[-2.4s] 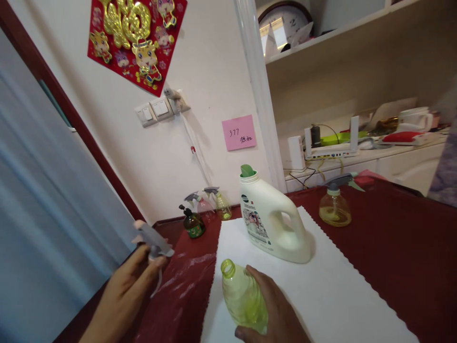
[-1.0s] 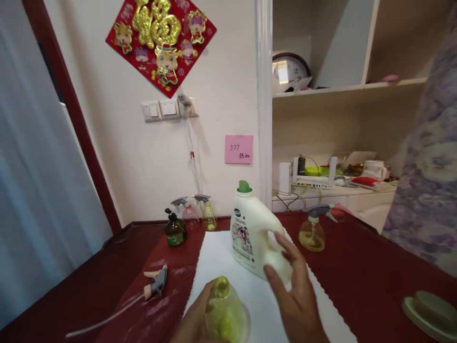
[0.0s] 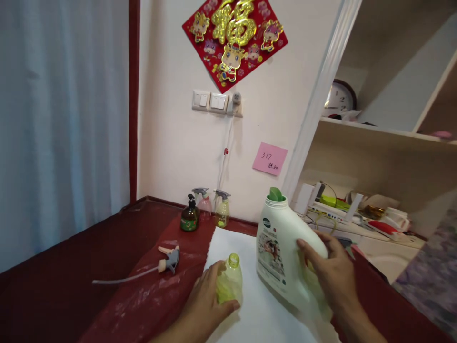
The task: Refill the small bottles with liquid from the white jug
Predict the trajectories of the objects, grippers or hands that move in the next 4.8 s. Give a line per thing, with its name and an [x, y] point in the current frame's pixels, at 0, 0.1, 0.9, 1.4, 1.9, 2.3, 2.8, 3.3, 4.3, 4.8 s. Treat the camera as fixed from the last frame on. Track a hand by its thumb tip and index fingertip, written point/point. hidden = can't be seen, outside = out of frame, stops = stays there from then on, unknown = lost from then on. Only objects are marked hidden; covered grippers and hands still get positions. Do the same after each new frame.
white jug with green spout: [289, 257] [298, 268] [299, 283] [300, 279] [298, 276] [299, 275] [297, 275] [298, 273] [301, 272] [306, 272]
right hand: [298, 238]/[309, 233] [307, 244]/[316, 236] [311, 305]/[312, 267] [315, 305]/[310, 270] [312, 298]/[306, 266] [313, 296]/[306, 263] [314, 292]/[304, 263] [316, 291]/[305, 263] [325, 291]/[311, 265] [336, 292]/[314, 264]

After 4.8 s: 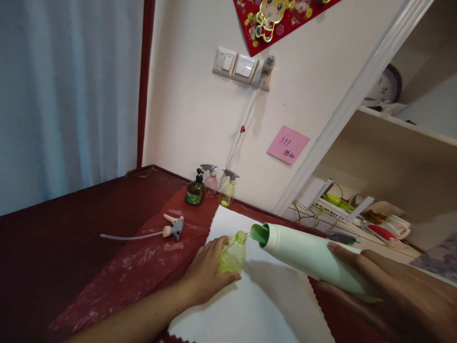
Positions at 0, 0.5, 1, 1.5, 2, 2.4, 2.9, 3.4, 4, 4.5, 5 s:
white jug with green spout: [314, 258] [315, 258] [315, 258] [316, 258] [316, 257] [316, 258] [316, 258] [316, 257] [316, 258] [313, 261] [316, 276]
right hand: [352, 282]/[333, 253] [348, 283]/[334, 253] [349, 282]/[335, 253] [353, 284]/[336, 253] [354, 283]/[337, 253] [359, 284]/[336, 254] [360, 285]/[339, 255] [354, 286]/[337, 254] [352, 285]/[336, 254] [335, 284]/[330, 254] [325, 262]/[333, 247]

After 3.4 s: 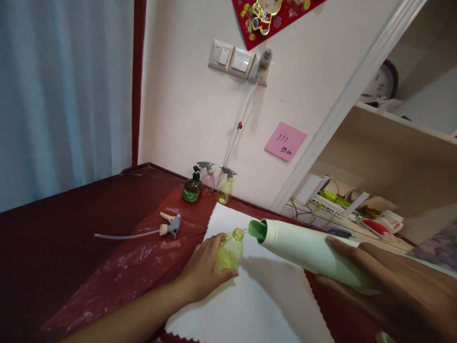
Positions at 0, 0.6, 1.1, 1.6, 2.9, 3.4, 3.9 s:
white jug with green spout: [312, 252] [312, 253] [310, 256] [313, 271] [304, 229] stops
left hand: [233, 271]/[226, 237] [233, 271]/[226, 237] [233, 271]/[226, 237] [231, 270]/[226, 237] [230, 275]/[229, 232] [168, 231]/[173, 228] unknown
right hand: [349, 279]/[333, 249] [348, 279]/[332, 249] [330, 279]/[326, 249] [321, 257]/[329, 242] [223, 255]/[233, 228] [219, 264]/[234, 230] [219, 263]/[233, 230]

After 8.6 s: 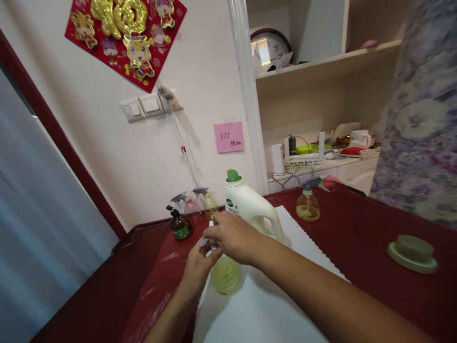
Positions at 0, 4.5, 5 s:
round yellow translucent bottle: [225, 273] [329, 216] [329, 216]
gray and peach spray head with tube: [209, 242] [337, 187] [337, 187]
dark green round bottle: [181, 228] [187, 256] [228, 296]
black pump head with tube: [174, 212] [172, 230] [213, 265]
left hand: [223, 245]/[222, 234] [192, 256]/[183, 238] [226, 323]/[218, 261]

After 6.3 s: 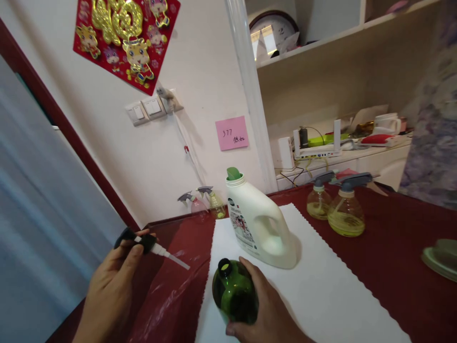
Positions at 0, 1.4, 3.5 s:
dark green round bottle: [235, 293] [237, 285] [231, 278]
black pump head with tube: [145, 243] [173, 278] [173, 278]
left hand: [140, 239]/[145, 233] [244, 326]/[227, 254] [239, 306]/[224, 257]
right hand: [233, 333]/[238, 258] [272, 227]/[286, 206] unknown

